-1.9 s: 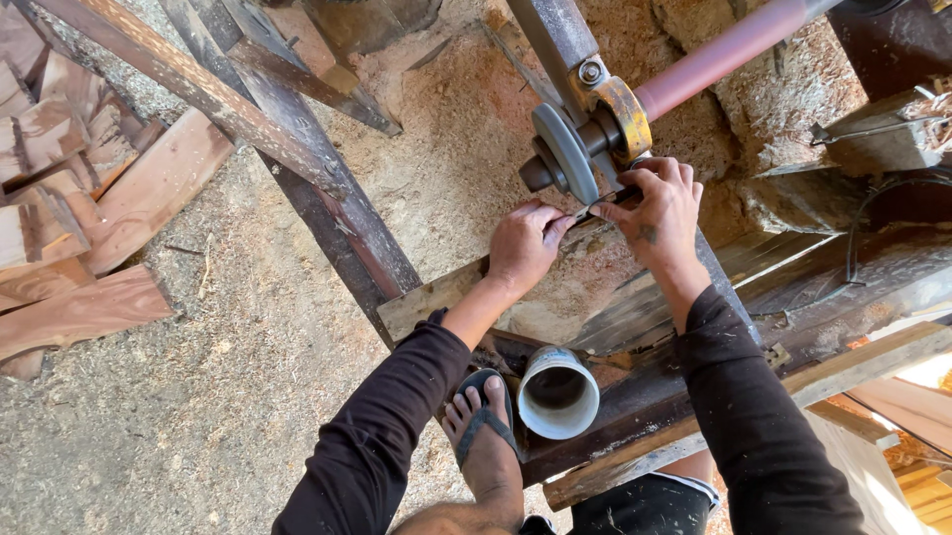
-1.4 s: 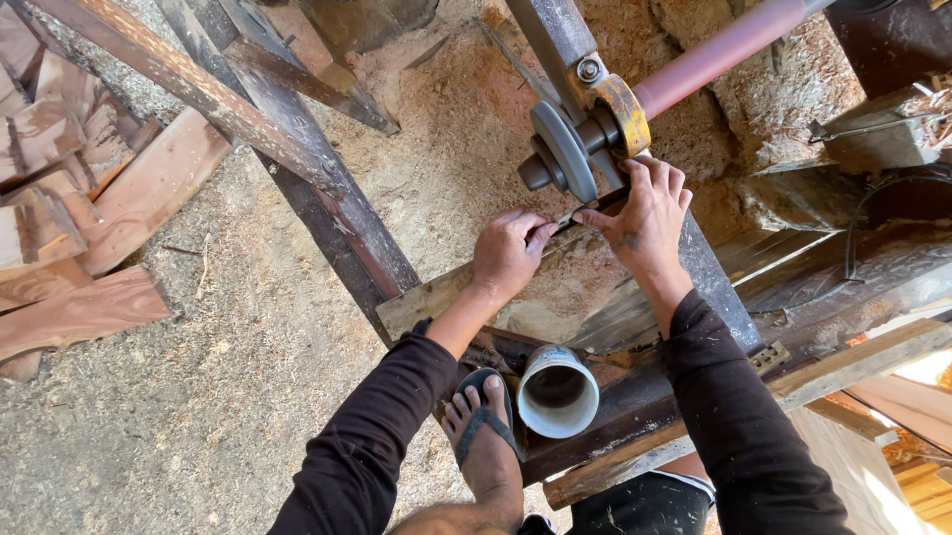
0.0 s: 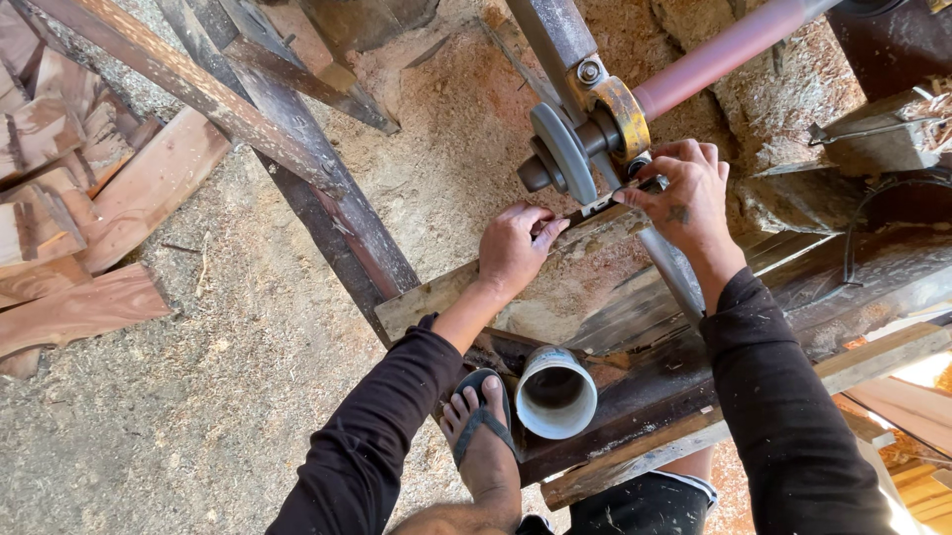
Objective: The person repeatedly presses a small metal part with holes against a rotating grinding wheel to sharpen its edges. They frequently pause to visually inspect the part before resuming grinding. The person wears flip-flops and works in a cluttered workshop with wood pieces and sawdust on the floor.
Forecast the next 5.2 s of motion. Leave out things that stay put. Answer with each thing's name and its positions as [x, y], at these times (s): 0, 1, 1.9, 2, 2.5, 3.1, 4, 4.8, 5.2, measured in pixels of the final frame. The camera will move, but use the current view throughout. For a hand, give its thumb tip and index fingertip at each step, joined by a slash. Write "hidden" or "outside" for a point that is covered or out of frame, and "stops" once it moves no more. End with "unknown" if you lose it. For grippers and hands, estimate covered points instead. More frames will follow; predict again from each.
small metal blade with holes: [597, 205] [590, 209] [576, 217] [573, 216] hidden hidden hidden [581, 380] [582, 384]
left hand: [568, 222]/[552, 219] [583, 223]/[567, 220] [559, 228]/[549, 230] [553, 231]/[543, 233] [537, 280]/[532, 282] [558, 406]/[564, 395] [550, 403]/[549, 404] [564, 376]/[565, 364] [564, 384]/[565, 366]
right hand: [612, 198]/[636, 175] [598, 207]/[625, 181] [678, 321]/[700, 313] [684, 345]/[701, 340] [665, 378]/[675, 372] [653, 374]/[661, 369] [651, 372]/[659, 366] [601, 402]/[601, 385] [608, 406]/[610, 388]

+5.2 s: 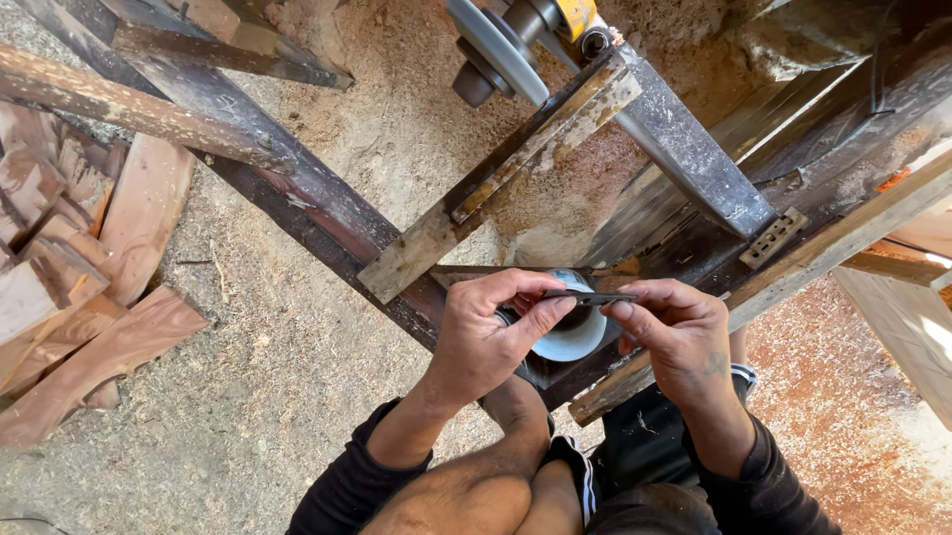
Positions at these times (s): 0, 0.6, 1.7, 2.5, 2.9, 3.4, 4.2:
small metal blade with holes: [591, 297] [595, 302] [601, 284] [564, 167] [550, 123] [563, 110] [576, 93]
left hand: [566, 303]/[564, 285] [567, 323]/[561, 297] [575, 315]/[564, 286] [533, 146]/[525, 150] [533, 138]/[526, 143] [560, 116]/[545, 122] [550, 119]/[530, 128]
right hand: [625, 312]/[624, 294] [629, 327]/[641, 292] [633, 298]/[645, 269] [606, 115]/[614, 96] [593, 120]/[610, 68] [578, 110]/[590, 69] [593, 74]/[611, 44]

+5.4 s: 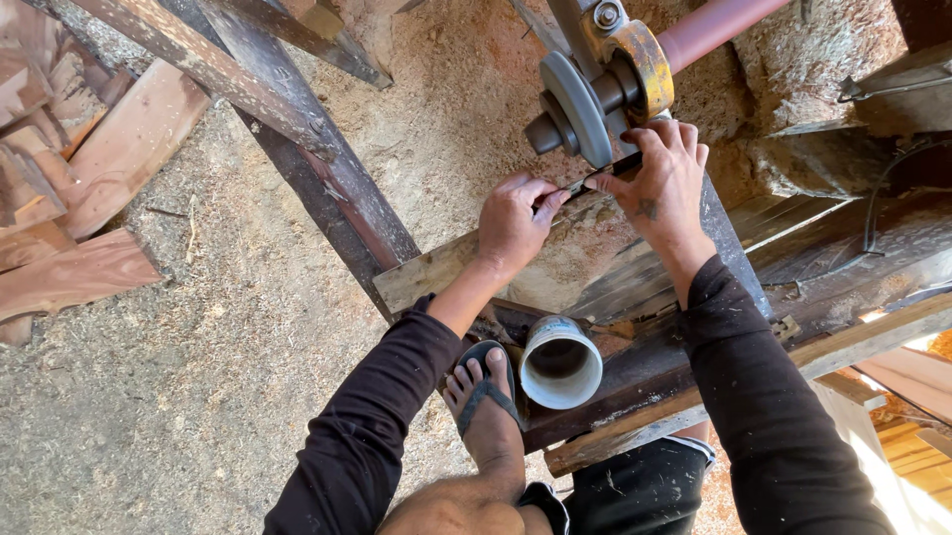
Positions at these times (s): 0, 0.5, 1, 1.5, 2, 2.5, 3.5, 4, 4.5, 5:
small metal blade with holes: [577, 189] [586, 184] [599, 178] [612, 166] [600, 174] [577, 189] [597, 175] [611, 167] [602, 172] [584, 182]
left hand: [570, 193]/[556, 194] [579, 190]/[565, 193] [583, 191]/[559, 184] [580, 189]/[559, 184] [596, 186]/[577, 177] [570, 193]/[558, 192] [594, 182]/[578, 176] [578, 188]/[560, 183] [590, 187]/[573, 183] [575, 190]/[562, 190]
right hand: [591, 188]/[628, 135] [593, 189]/[625, 143] [614, 167]/[640, 145] [628, 155]/[652, 136] [613, 172]/[637, 146] [590, 184]/[636, 130] [611, 171]/[636, 144] [627, 155]/[653, 134] [619, 164]/[646, 141] [596, 184]/[628, 147]

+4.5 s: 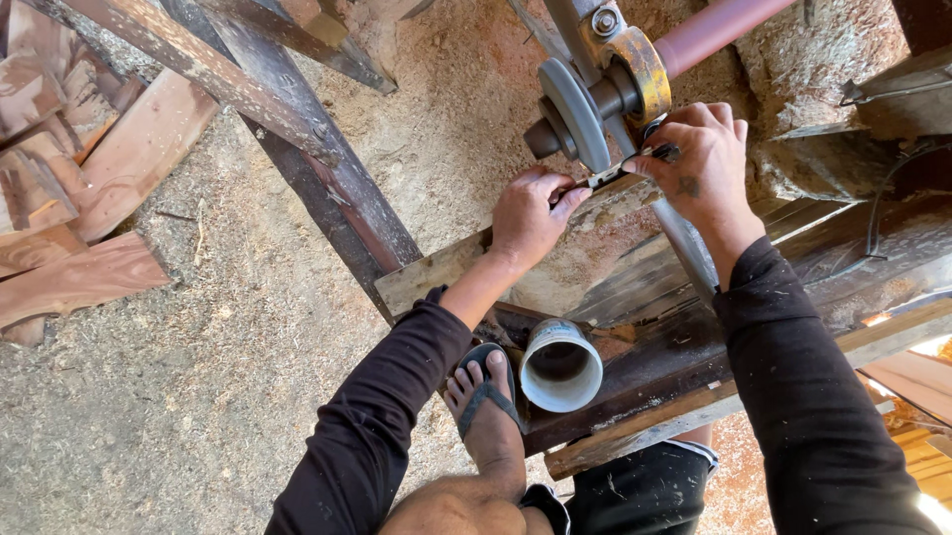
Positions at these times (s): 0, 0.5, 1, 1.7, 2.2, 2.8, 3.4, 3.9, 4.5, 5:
small metal blade with holes: [605, 175] [588, 185] [572, 194] [602, 179] [615, 167] [595, 183] [576, 193] [598, 180] [615, 168] [599, 178]
left hand: [593, 190]/[576, 187] [578, 193]/[565, 194] [566, 201]/[552, 202] [585, 192]/[565, 186] [581, 190]/[563, 185] [589, 187]/[579, 185] [565, 201]/[552, 203] [596, 184]/[583, 183] [582, 187]/[568, 183] [594, 188]/[581, 182]
right hand: [622, 167]/[649, 144] [599, 188]/[631, 150] [585, 195]/[622, 148] [620, 169]/[648, 149] [634, 156]/[660, 136] [610, 183]/[637, 155] [589, 195]/[630, 144] [612, 179]/[638, 150] [629, 163]/[660, 141] [614, 178]/[638, 152]

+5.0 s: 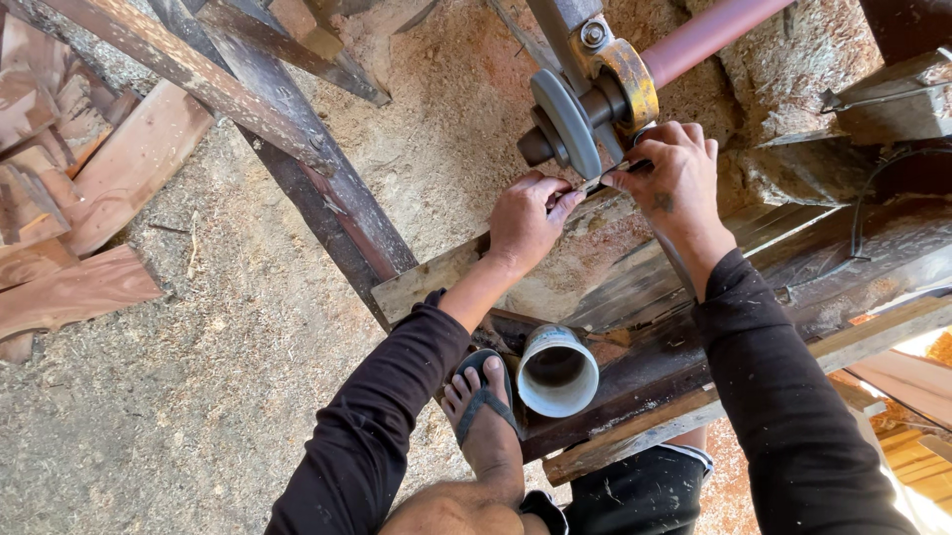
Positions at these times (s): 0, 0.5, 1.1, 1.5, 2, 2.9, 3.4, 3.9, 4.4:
small metal blade with holes: [591, 184] [577, 196] [584, 192] [591, 185] [605, 175] [586, 187] [574, 196] [572, 197] [589, 186]
left hand: [587, 193]/[573, 187] [568, 200]/[555, 205] [574, 196]/[559, 203] [581, 191]/[567, 189] [576, 193]/[560, 191] [582, 190]/[570, 189] [562, 202]/[549, 203] [564, 199]/[552, 203] [583, 192]/[568, 183]
right hand: [605, 184]/[628, 158] [592, 201]/[623, 160] [596, 203]/[625, 166] [603, 185]/[630, 155] [618, 168]/[649, 145] [600, 188]/[630, 159] [585, 200]/[627, 154] [582, 205]/[620, 167] [603, 184]/[639, 153]

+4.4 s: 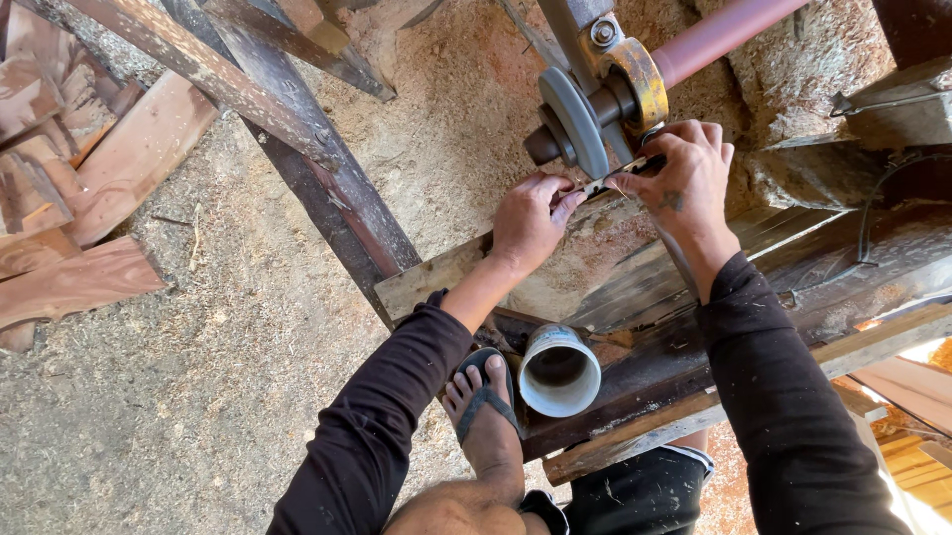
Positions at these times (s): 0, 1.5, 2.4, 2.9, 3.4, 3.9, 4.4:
left hand: [588, 193]/[574, 184] [588, 194]/[573, 197] [571, 203]/[555, 208] [587, 194]/[572, 191] [581, 197]/[563, 194] [600, 191]/[581, 186] [591, 194]/[577, 193]
right hand: [609, 186]/[646, 155] [604, 202]/[644, 154] [592, 208]/[624, 174] [605, 189]/[640, 160] [613, 178]/[650, 155] [614, 175]/[653, 151] [621, 192]/[650, 169]

